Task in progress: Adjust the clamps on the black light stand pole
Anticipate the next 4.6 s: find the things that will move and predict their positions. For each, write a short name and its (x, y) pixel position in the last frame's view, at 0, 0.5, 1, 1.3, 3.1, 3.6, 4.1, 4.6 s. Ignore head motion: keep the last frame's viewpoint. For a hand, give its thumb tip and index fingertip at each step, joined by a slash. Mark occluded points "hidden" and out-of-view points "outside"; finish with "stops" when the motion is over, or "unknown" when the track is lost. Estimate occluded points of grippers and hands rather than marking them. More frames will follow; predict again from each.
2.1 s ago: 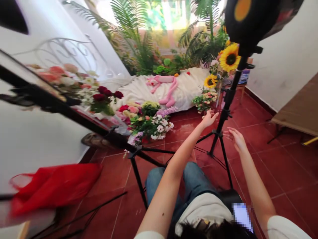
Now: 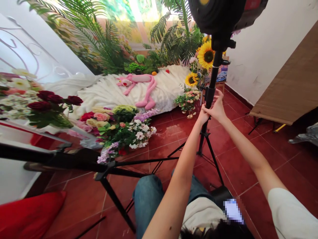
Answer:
left hand: (213, 108)/(209, 102) (212, 105)/(209, 101) (210, 103)/(209, 103) (211, 103)/(210, 104) (211, 103)/(211, 103) (210, 104)/(210, 104) (211, 104)/(211, 105) (181, 131)/(180, 131)
right hand: (204, 105)/(212, 92) (201, 97)/(205, 89) (202, 71)/(205, 66) (202, 74)/(208, 63) (204, 114)/(210, 113) (206, 108)/(209, 109) (209, 114)/(213, 118) (209, 112)/(213, 118)

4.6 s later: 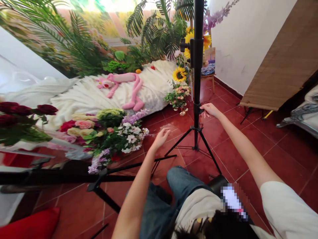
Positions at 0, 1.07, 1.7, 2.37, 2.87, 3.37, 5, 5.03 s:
black light stand with LED studio light: (197, 92) (193, 121) stops
black light stand with dome reflector lamp: (55, 176) outside outside outside outside outside outside outside
left hand: (171, 130)/(171, 130) outside/(5, 176) outside/(17, 173) outside/(17, 174) outside/(15, 176) outside/(16, 176) (35, 166)/(14, 168) (36, 166)/(14, 168)
right hand: (197, 107)/(202, 113) (95, 149)/(109, 153) (24, 170)/(31, 170) (22, 169)/(45, 168) (5, 170)/(42, 163) (23, 166)/(37, 171) outside outside

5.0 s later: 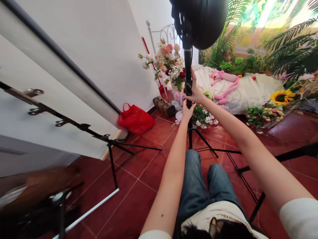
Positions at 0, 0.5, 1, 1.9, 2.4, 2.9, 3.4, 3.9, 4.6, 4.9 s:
black light stand with LED studio light: (297, 153) (297, 153) (297, 153) (297, 153) (297, 153) (297, 153) (297, 153) (297, 153) outside outside
black light stand with dome reflector lamp: (189, 92) (189, 96) (189, 96) (189, 96) (189, 97) (189, 97) (188, 98) (191, 111) stops
left hand: (195, 104)/(190, 99) (195, 103)/(190, 99) (195, 102)/(190, 99) (193, 104)/(188, 101) (193, 104)/(188, 102) (195, 104)/(188, 103) (194, 105)/(188, 104) (247, 124)/(246, 124) outside outside
right hand: (181, 93)/(183, 75) (188, 104)/(187, 89) (197, 115)/(195, 104) (191, 101)/(189, 99) unknown

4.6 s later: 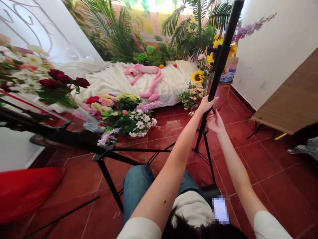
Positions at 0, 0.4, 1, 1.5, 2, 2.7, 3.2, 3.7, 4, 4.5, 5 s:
black light stand with LED studio light: (213, 90) (213, 89) (213, 89) (212, 93) (209, 94) (211, 94) (210, 94) (211, 95) (211, 95) (212, 95) (211, 98)
left hand: (221, 97)/(213, 102) (219, 98)/(213, 101) (218, 98)/(213, 102) (217, 99)/(214, 100) (213, 105)/(212, 100) (218, 102)/(213, 104) (218, 102)/(213, 104) (219, 102)/(213, 104) (219, 102)/(213, 105) (216, 103)/(213, 104) (165, 128)/(165, 128)
right hand: (213, 111)/(212, 112) (210, 109)/(212, 112) (213, 67)/(230, 42) (206, 77)/(210, 61) (204, 97)/(205, 86) (213, 115)/(211, 108) (211, 115)/(212, 108) (214, 113)/(214, 112) (212, 113)/(213, 111) (213, 113)/(215, 115) (213, 113)/(216, 115)

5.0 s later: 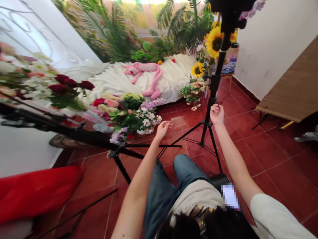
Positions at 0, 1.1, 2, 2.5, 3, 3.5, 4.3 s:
black light stand with LED studio light: (214, 88) (203, 117) stops
black light stand with dome reflector lamp: (82, 135) (30, 127) (36, 129) (28, 131) (9, 132) outside (16, 124)
left hand: (170, 123)/(170, 123) (70, 134)/(69, 133) (68, 135)/(71, 132) (69, 135)/(69, 131) (68, 136)/(67, 130) (60, 133)/(67, 128) (56, 134)/(67, 129)
right hand: (217, 104)/(220, 106) (78, 124)/(81, 128) (63, 122)/(74, 125) (57, 135)/(61, 134) outside/(2, 118) outside (56, 122)/(66, 124)

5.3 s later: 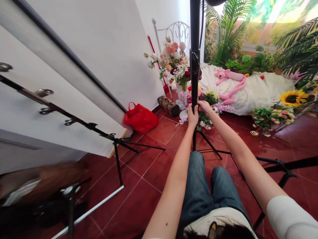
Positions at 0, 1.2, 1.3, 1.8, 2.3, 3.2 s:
black light stand with LED studio light: (303, 163) (303, 163) (303, 163) (303, 163) (303, 163) outside
black light stand with dome reflector lamp: (194, 94) (195, 95) (195, 95) (195, 99) (207, 111) (207, 111)
right hand: (195, 101)/(197, 103) (204, 106)/(204, 109) (210, 123)/(210, 125) (267, 164)/(264, 162) (315, 187)/(309, 185) outside

